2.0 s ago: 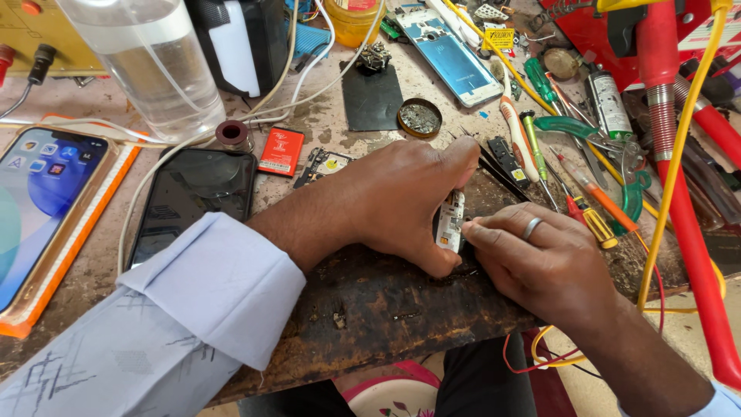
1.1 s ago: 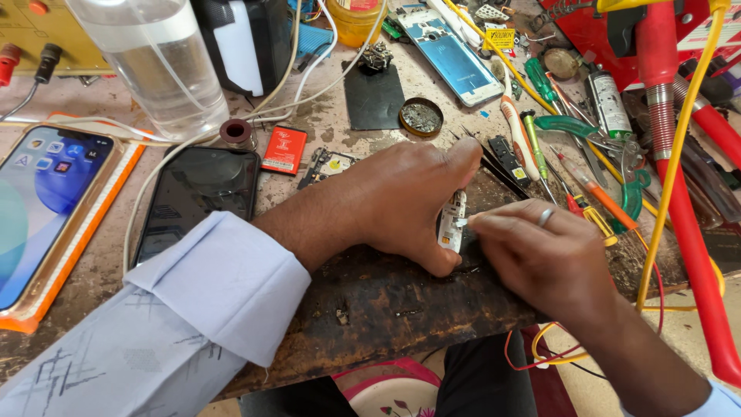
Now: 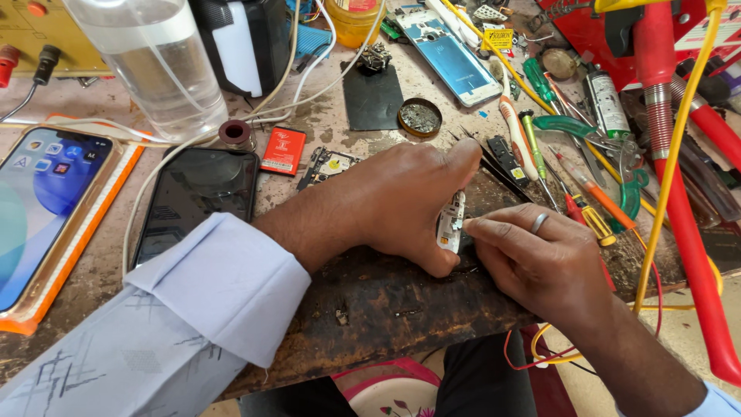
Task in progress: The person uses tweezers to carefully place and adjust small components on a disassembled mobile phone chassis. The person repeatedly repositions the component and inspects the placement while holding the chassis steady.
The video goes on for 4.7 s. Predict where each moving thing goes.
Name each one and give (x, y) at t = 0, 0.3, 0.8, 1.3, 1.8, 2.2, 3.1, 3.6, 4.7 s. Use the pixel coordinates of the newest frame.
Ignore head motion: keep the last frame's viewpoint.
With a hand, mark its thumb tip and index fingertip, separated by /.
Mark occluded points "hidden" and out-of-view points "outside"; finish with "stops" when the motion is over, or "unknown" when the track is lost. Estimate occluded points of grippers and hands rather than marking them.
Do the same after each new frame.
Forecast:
right hand: (477, 240)/(471, 223) (478, 242)/(470, 224) (487, 221)/(483, 209) (481, 220)/(478, 209) (480, 223)/(476, 211) (482, 223)/(478, 212) (477, 217)/(472, 205) (475, 224)/(474, 210) (476, 218)/(463, 210)

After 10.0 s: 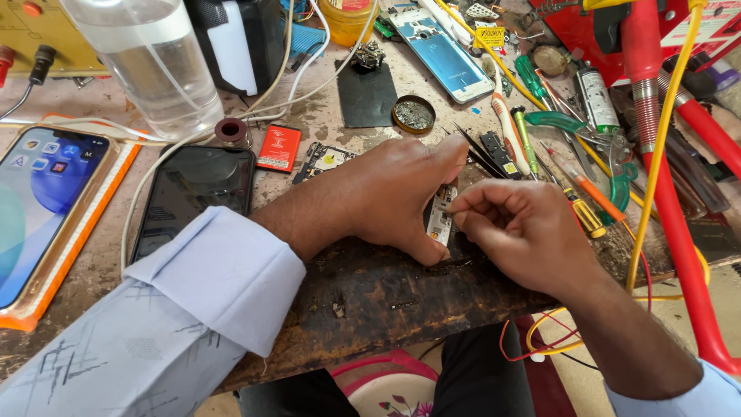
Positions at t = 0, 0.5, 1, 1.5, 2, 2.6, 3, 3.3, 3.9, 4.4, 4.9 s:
small metal razor blade: (446, 211) (445, 209) hidden hidden hidden hidden hidden (464, 194) (456, 214) (473, 194) (463, 205)
left hand: (435, 257)/(450, 169) (436, 255)/(448, 170) (438, 255)/(451, 166) (438, 257)/(450, 172) (437, 255)/(453, 169) (437, 254)/(453, 167) (434, 254)/(449, 169) (439, 254)/(450, 169) (443, 249)/(451, 168) (450, 254)/(456, 167) (441, 249)/(448, 168)
right hand: (467, 221)/(458, 214) (464, 220)/(455, 214) (463, 220)/(453, 211) (472, 212)/(459, 202) (462, 215)/(459, 202) (460, 218)/(458, 212) (465, 214)/(462, 204) (476, 200)/(473, 186) (469, 222)/(467, 210) (486, 196)/(486, 186) (470, 235)/(457, 212)

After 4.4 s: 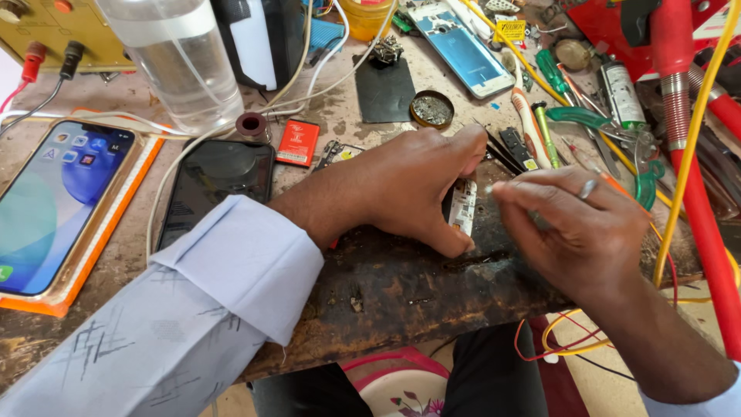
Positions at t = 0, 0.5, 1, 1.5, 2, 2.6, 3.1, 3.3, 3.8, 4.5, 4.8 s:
small metal razor blade: (489, 189) (478, 200) (469, 211) (491, 194) (468, 214) (489, 182) (469, 204) hidden hidden hidden (467, 200)
right hand: (501, 191)/(502, 181) (485, 231)/(471, 208) (485, 220)/(480, 204) (506, 201)/(500, 185) (485, 223)/(481, 208) (498, 187)/(500, 173) (487, 211)/(482, 196) (481, 207)/(474, 195) (475, 212)/(470, 205) (483, 208)/(475, 198) (485, 206)/(479, 193)

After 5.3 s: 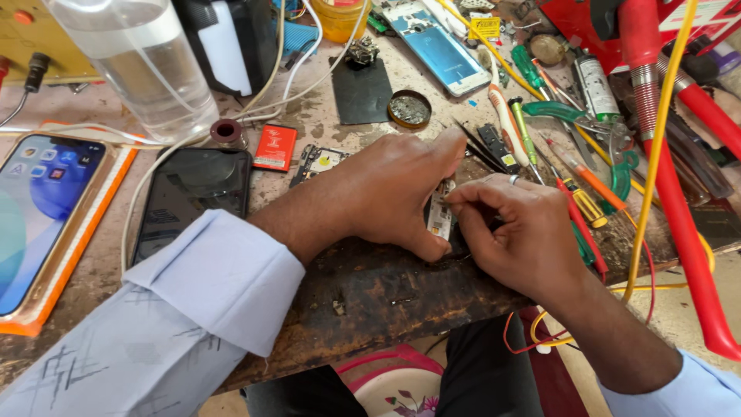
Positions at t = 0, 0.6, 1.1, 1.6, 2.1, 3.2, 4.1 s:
white disassembled phone chassis: (439, 212) (440, 212) (431, 209) (417, 207) (423, 210) (422, 230) (410, 216)
small metal razor blade: (448, 201) (445, 205) (467, 198) (490, 207) (490, 207) (475, 205) (462, 194)
small black circuit board: hidden hidden (447, 144) (462, 149) hidden hidden hidden
left hand: (440, 248)/(449, 159) (439, 249)/(449, 160) (433, 252)/(446, 190) (462, 157)/(435, 146) (441, 174)/(437, 171) (432, 190)/(424, 186) (446, 161)/(450, 160)
right hand: (459, 204)/(457, 192) (465, 210)/(459, 199) (477, 190)/(480, 179) (471, 160)/(464, 144) (519, 139)/(527, 135) (484, 219)/(495, 217) (462, 223)/(460, 209)

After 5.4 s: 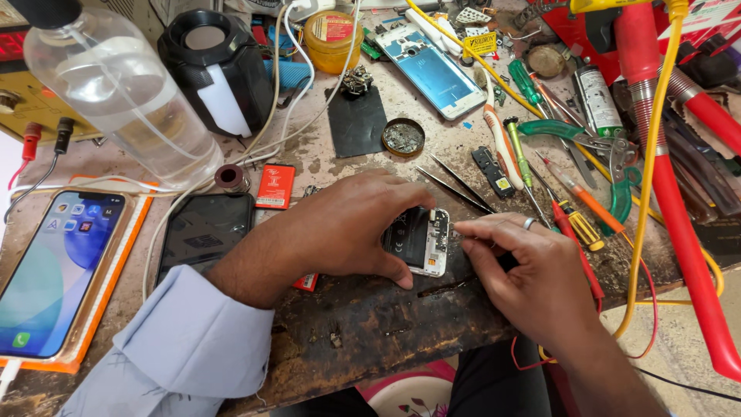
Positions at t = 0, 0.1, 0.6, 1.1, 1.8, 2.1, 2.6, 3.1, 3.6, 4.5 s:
white disassembled phone chassis: (415, 241) (416, 242) (414, 245) (412, 246) (416, 243) (424, 228) (430, 225) (427, 225) (418, 226) (414, 218)
small metal razor blade: (454, 231) (449, 235) (441, 238) (439, 236) (463, 211) hidden hidden hidden hidden hidden
small black circuit board: (440, 231) (440, 231) (442, 228) (438, 228) (445, 230) (459, 206) (478, 201) (479, 202) (466, 211) hidden
left hand: (404, 287)/(432, 205) (406, 287)/(429, 208) (406, 286)/(422, 217) (402, 296)/(423, 217) (408, 280)/(445, 221) (425, 269)/(462, 218) (429, 275)/(468, 212) (422, 277)/(461, 215) (417, 282)/(448, 224) (423, 260)/(430, 224)
right hand: (469, 245)/(460, 228) (470, 251)/(455, 233) (460, 253)/(445, 239) (461, 255)/(442, 242) (488, 223)/(474, 207) (492, 229)/(477, 195) (491, 246)/(492, 177) (483, 251)/(494, 180) (454, 250)/(477, 193) (441, 246)/(457, 218)

